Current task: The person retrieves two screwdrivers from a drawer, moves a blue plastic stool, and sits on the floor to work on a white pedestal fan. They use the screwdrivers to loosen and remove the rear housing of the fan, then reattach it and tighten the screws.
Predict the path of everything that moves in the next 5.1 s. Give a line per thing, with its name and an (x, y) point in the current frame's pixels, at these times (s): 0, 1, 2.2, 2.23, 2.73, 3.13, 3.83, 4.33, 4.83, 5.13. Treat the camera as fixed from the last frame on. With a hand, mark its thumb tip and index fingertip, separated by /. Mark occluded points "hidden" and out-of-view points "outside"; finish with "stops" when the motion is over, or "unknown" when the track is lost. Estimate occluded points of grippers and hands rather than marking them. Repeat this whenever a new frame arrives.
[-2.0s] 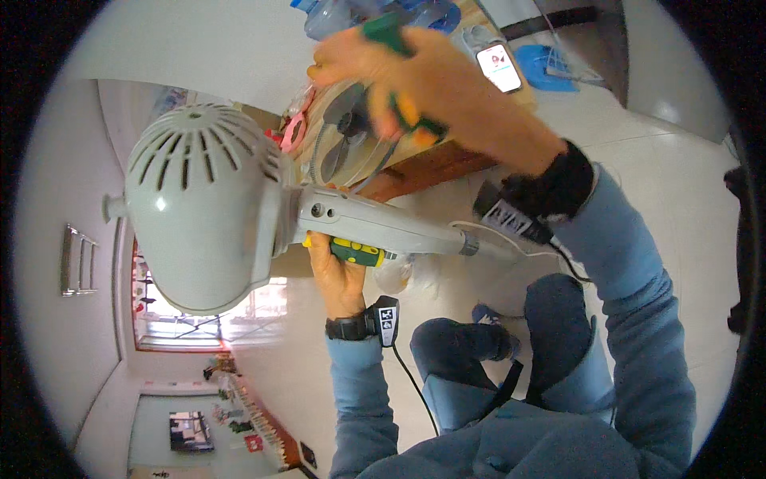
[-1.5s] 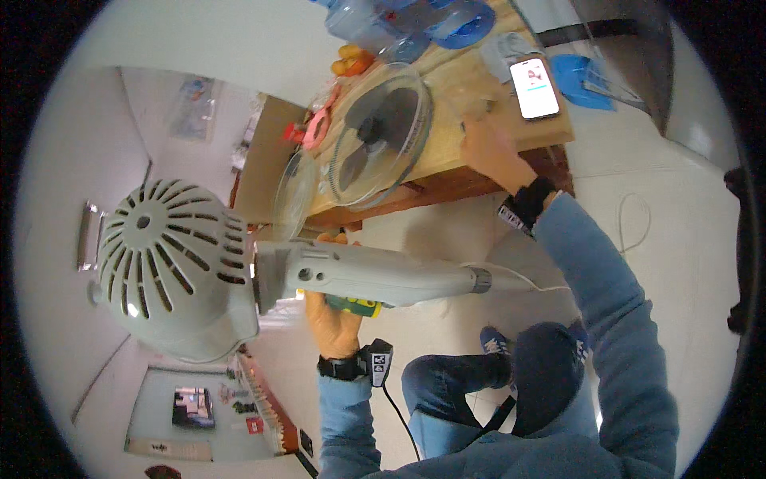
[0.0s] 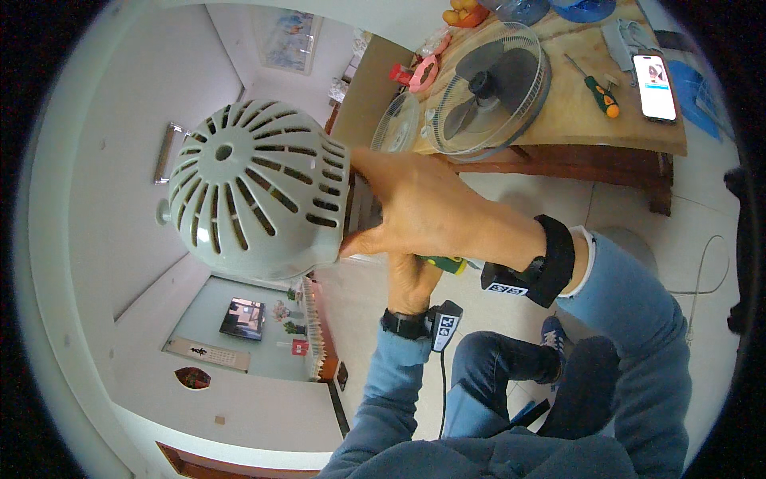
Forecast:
yellow and green screwdriver: (443, 263) (269, 285) (403, 352) (435, 365) (597, 142) (571, 89) (579, 96) stops
white pedestal fan body: (281, 195) (285, 196) (308, 183) (308, 183) (308, 183) (308, 191) (311, 192) (332, 172) (321, 168) (329, 173)
left hand: (393, 225)/(417, 202) (272, 267)/(273, 233) (413, 362)/(422, 351) (455, 371)/(461, 361) (490, 321)/(489, 261) (370, 289)/(398, 226) (285, 298)/(298, 217) (299, 281)/(317, 189) (296, 278)/(316, 195) (301, 270)/(313, 186)
right hand: (350, 242)/(361, 184) (343, 275)/(319, 156) (530, 245)/(527, 225) (531, 280)/(527, 261) (600, 175)/(607, 158) (575, 103)/(577, 99) (306, 277)/(284, 81) (302, 184)/(356, 62) (321, 195)/(351, 66) (175, 170)/(182, 78)

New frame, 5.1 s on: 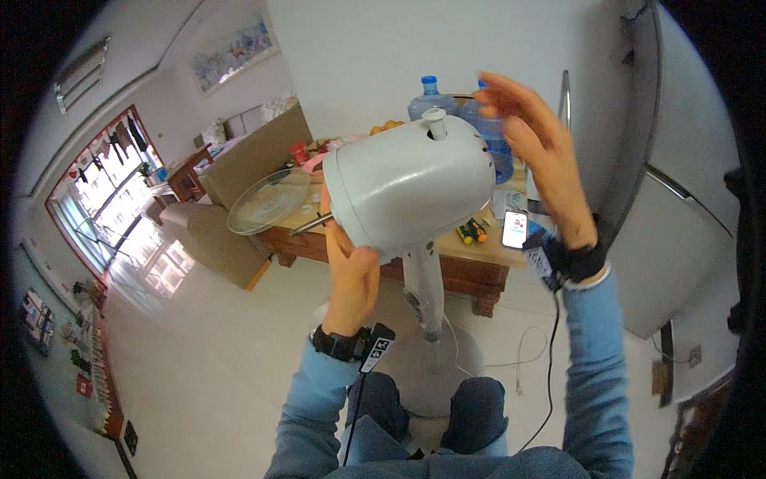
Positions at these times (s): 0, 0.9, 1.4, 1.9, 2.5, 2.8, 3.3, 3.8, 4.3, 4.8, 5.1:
white pedestal fan body: (412, 195) (425, 187) (437, 172) (450, 165) (457, 161) (458, 163) (448, 162) (440, 167) (448, 172) (440, 173) (438, 175)
left hand: (364, 248)/(342, 194) (411, 237)/(346, 175) (412, 230)/(364, 170) (416, 237)/(363, 172) (444, 237)/(437, 210) (442, 234)/(435, 211) (424, 234)/(392, 188) (389, 212)/(382, 181) (415, 218)/(398, 178) (425, 220)/(404, 183) (427, 228)/(420, 216)
right hand: (480, 140)/(467, 96) (449, 128)/(450, 121) (479, 113)/(470, 90) (531, 139)/(502, 124) (520, 123)/(492, 122) (517, 125)/(493, 125) (517, 128)/(490, 130) (495, 126)/(478, 131) (514, 150)/(489, 145) (504, 161)/(497, 136) (505, 172)/(492, 143)

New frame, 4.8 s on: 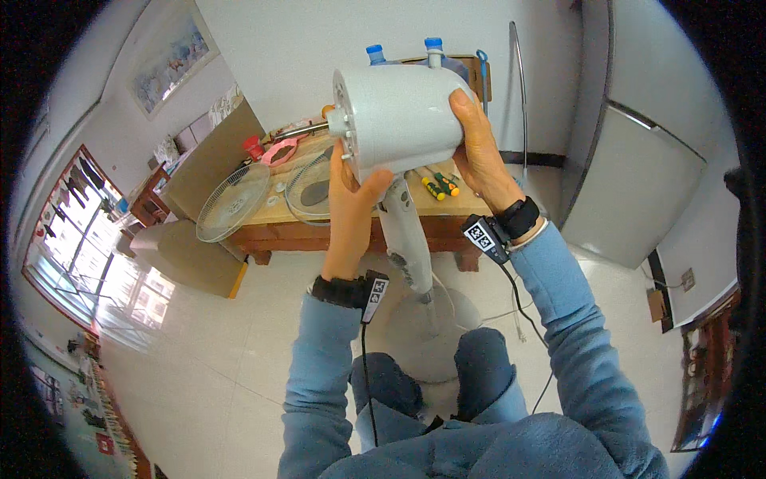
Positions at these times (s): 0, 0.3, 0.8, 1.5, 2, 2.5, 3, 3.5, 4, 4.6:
white pedestal fan body: (397, 125) (396, 128) (395, 132) (410, 115) (413, 112) (407, 114) (400, 117) (391, 131) (348, 140) (323, 132)
left hand: (391, 171)/(363, 142) (394, 182)/(385, 172) (396, 185)/(389, 174) (400, 202)/(391, 174) (409, 196)/(385, 164) (395, 185)/(379, 154) (393, 186)/(394, 177) (379, 195)/(378, 177) (359, 189)/(331, 160) (307, 195)/(286, 161)
right hand: (460, 98)/(448, 81) (462, 109)/(444, 89) (467, 100)/(428, 87) (481, 95)/(450, 89) (487, 90)/(451, 84) (478, 93)/(455, 85) (466, 92)/(439, 83) (457, 115)/(436, 88) (395, 215)/(388, 193) (363, 221)/(373, 189)

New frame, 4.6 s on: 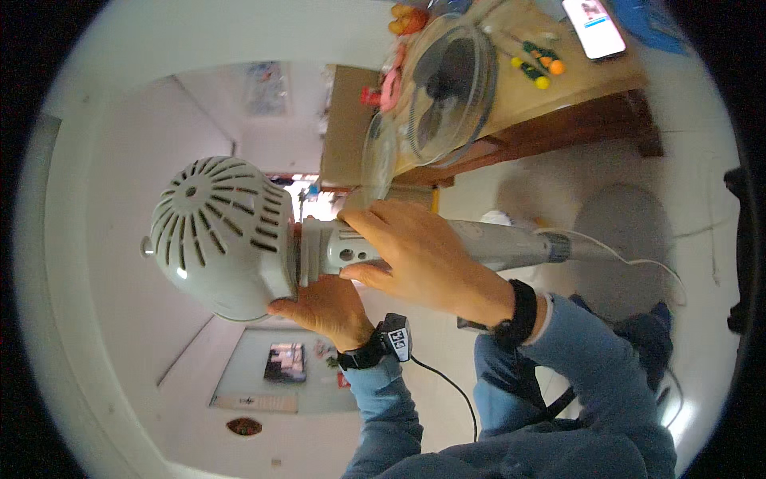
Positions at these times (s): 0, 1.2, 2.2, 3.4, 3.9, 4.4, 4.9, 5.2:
white pedestal fan body: (243, 242) (247, 261) (306, 61) (217, 255) (213, 248) (210, 123) (183, 207) (160, 195)
left hand: (267, 307)/(271, 243) (274, 342)/(265, 258) (558, 272)/(544, 210) (555, 271)/(518, 231) (551, 268)/(515, 226) (439, 285)/(380, 210) (354, 293)/(300, 229) (361, 298)/(299, 236)
right hand: (354, 271)/(353, 218) (365, 287)/(342, 222) (429, 237)/(437, 193) (378, 276)/(413, 188) (379, 278)/(402, 189) (151, 449)/(97, 157) unknown

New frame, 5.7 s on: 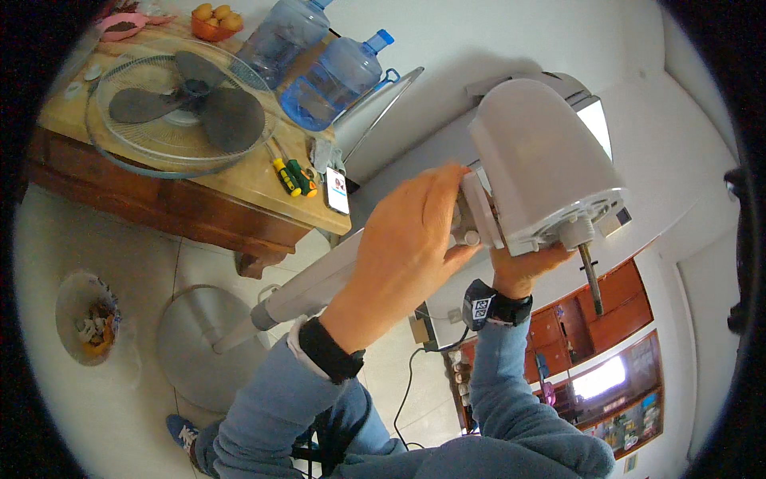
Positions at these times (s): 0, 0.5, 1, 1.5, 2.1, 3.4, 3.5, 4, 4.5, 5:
white pedestal fan body: (535, 171) (538, 166) (534, 163) (537, 164) (523, 159) (449, 69) (445, 60) (435, 42) (476, 103) (454, 96)
left hand: (466, 243)/(463, 160) (466, 248)/(468, 173) (436, 254)/(436, 187) (433, 214)/(438, 183) (503, 237)/(516, 97) (540, 186)/(539, 33) (554, 171)/(520, 6) (640, 181)/outside (617, 217)/(568, 69) (585, 136)/(488, 22)
right hand: (585, 238)/(556, 181) (570, 227)/(537, 165) (575, 241)/(554, 177) (572, 240)/(548, 178) (532, 219)/(515, 147) (316, 265)/(286, 238) (311, 264)/(284, 236) (278, 319)/(283, 261) (384, 305)/(315, 239) (377, 220)/(365, 179)

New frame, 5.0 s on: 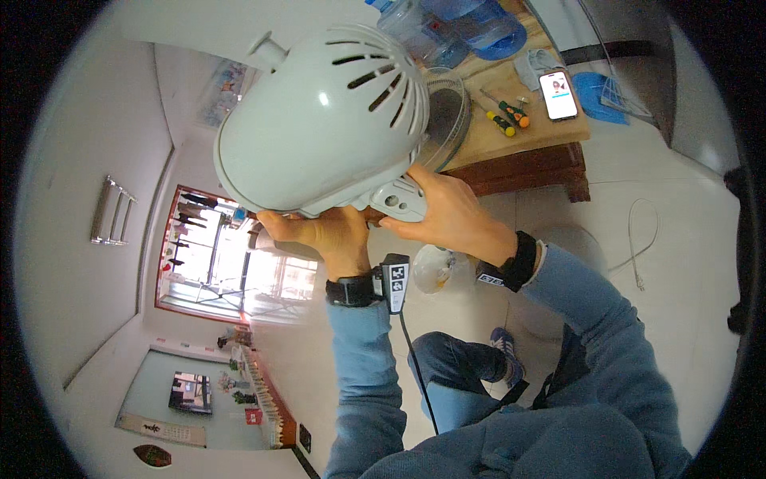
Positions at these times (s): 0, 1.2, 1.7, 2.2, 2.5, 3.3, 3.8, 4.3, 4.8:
white pedestal fan body: (333, 129) (373, 124) (339, 137) (295, 162) (285, 179) (274, 206) (273, 201) (249, 213) (252, 205)
left hand: (257, 211)/(270, 159) (295, 188)/(317, 129) (273, 193)/(289, 148) (265, 245)/(269, 178) (263, 253)/(269, 180) (281, 275)/(212, 203) (287, 282)/(224, 219) (263, 285)/(205, 228) (256, 274)/(205, 221)
right hand: (388, 222)/(406, 179) (415, 167)/(426, 93) (366, 143)/(376, 51) (315, 216)/(308, 91) (371, 224)/(339, 140) (359, 226)/(372, 180) (355, 230)/(366, 188) (593, 290)/(580, 384) (589, 406)/outside

